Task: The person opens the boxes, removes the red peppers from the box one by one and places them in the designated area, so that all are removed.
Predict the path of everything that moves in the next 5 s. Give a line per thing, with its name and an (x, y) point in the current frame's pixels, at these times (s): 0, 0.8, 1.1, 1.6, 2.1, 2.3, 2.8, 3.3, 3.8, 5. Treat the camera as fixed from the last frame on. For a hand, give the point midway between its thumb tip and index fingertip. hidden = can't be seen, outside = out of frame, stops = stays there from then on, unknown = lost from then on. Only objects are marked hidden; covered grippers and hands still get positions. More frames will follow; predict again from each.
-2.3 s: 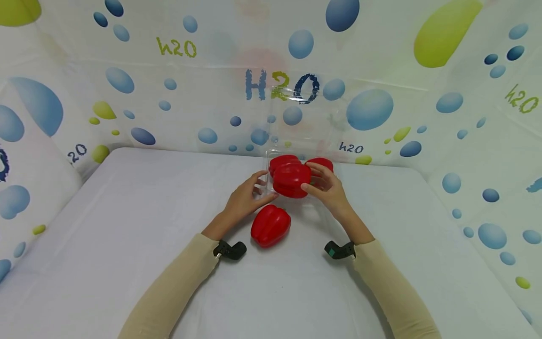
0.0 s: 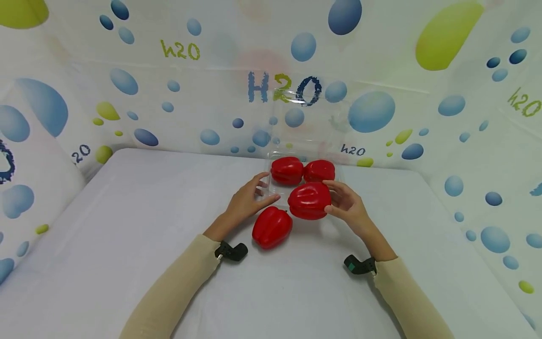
red bell pepper: (309, 201) (313, 206) (312, 209) (310, 212) (305, 218) (304, 218) (302, 220) stops
red bell pepper: (272, 227) (272, 227) (272, 227) (272, 227) (264, 228) (264, 228) (261, 229) stops
right hand: (314, 194) (317, 200) (317, 202) (314, 206) (308, 210) (308, 211) (306, 213) (304, 215) (305, 216) (313, 212)

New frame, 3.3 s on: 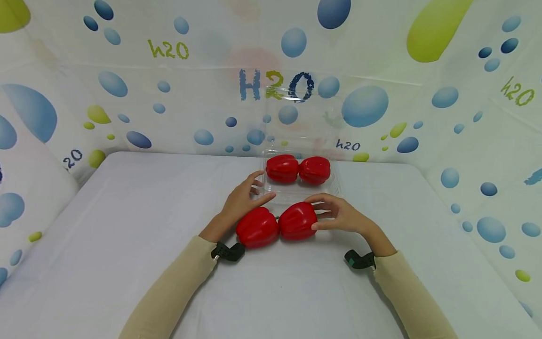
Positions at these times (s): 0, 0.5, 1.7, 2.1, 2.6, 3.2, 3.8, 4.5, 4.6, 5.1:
right hand: (299, 213) (300, 214) (308, 209) (314, 200) (315, 189) (316, 184) (316, 179) (313, 174) stops

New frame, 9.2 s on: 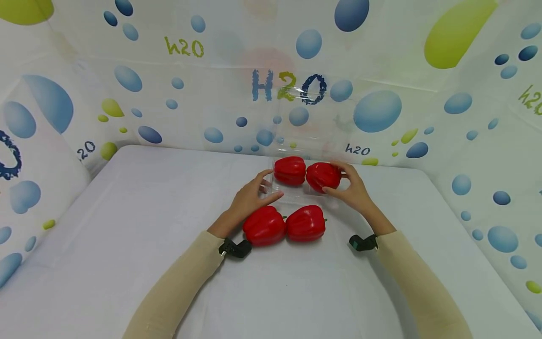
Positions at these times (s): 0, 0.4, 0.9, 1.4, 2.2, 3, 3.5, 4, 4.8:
red bell pepper: (324, 177) (326, 180) (328, 180) (331, 176) (338, 178) (340, 186) (343, 191) (345, 194) (348, 203)
right hand: (317, 175) (320, 179) (324, 177) (328, 174) (334, 174) (339, 184) (342, 188) (344, 191) (348, 199)

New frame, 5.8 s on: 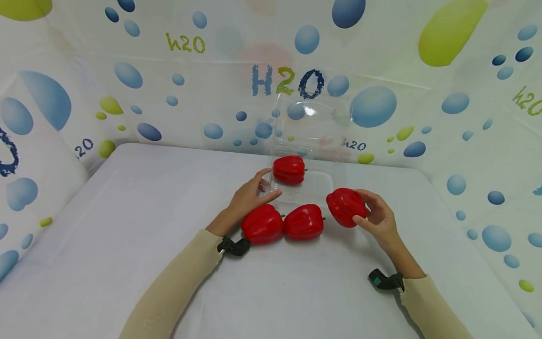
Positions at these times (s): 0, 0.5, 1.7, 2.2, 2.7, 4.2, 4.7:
red bell pepper: (347, 207) (346, 214) (345, 220) stops
right hand: (346, 204) (345, 210) (343, 217) (341, 217) (341, 216) (345, 211) (350, 208)

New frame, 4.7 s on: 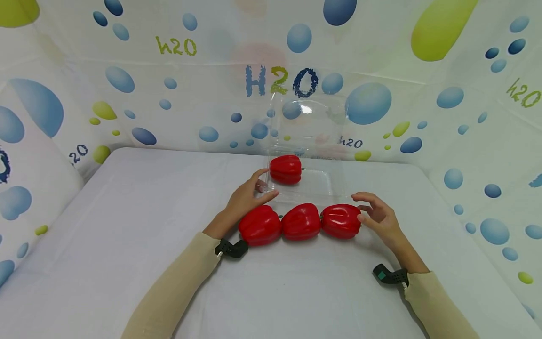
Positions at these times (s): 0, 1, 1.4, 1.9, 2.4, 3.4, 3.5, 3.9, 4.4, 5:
right hand: (347, 206) (349, 201) (345, 200) (341, 198) (334, 194) (316, 186) (315, 184) (311, 181) (305, 175) (298, 172)

